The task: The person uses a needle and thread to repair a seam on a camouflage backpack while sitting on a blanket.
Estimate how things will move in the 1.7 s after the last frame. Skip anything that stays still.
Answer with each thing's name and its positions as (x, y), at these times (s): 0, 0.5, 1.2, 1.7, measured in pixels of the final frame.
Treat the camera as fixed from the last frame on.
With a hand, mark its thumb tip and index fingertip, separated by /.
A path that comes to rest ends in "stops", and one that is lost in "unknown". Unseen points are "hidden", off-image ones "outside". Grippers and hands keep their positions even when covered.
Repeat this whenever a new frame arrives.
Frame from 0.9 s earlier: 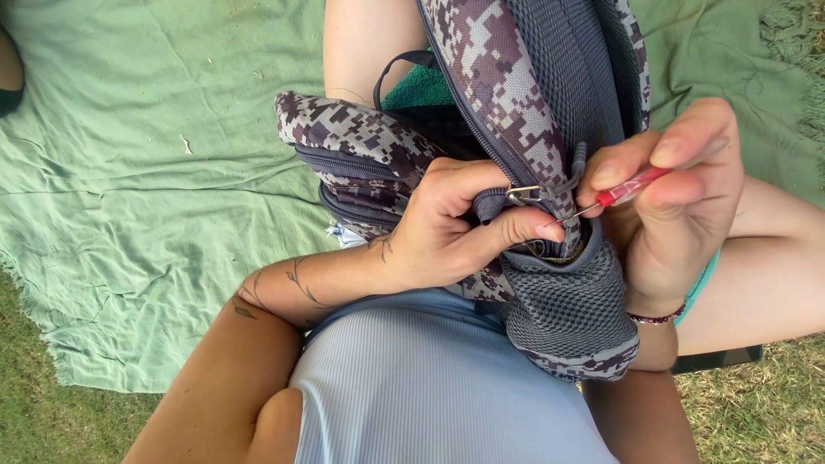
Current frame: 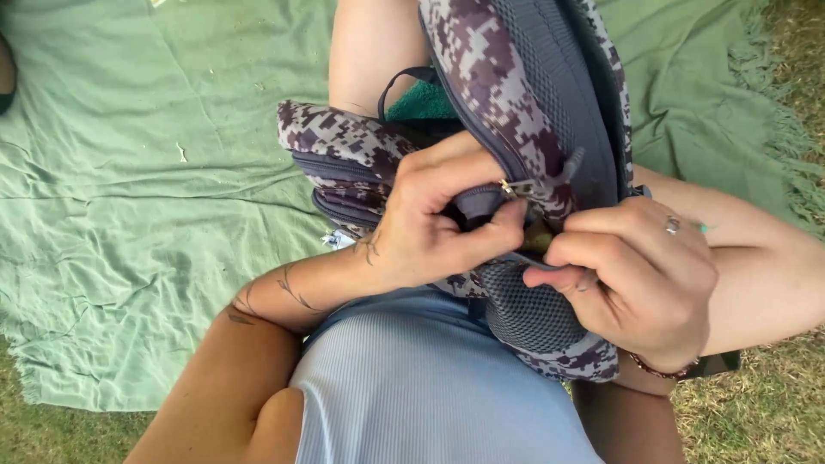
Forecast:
camouflage backpack: (518, 157) (512, 166) (519, 175) (523, 164)
small red-handled seam tool: (586, 278) (596, 286) (590, 288) (598, 291)
left hand: (523, 204)/(539, 182) (525, 264)/(539, 205) (509, 237)/(499, 234) (542, 213)/(509, 217)
right hand: (530, 274)/(556, 252) (548, 278)/(537, 233) (535, 265)/(539, 251) (525, 275)/(532, 241)

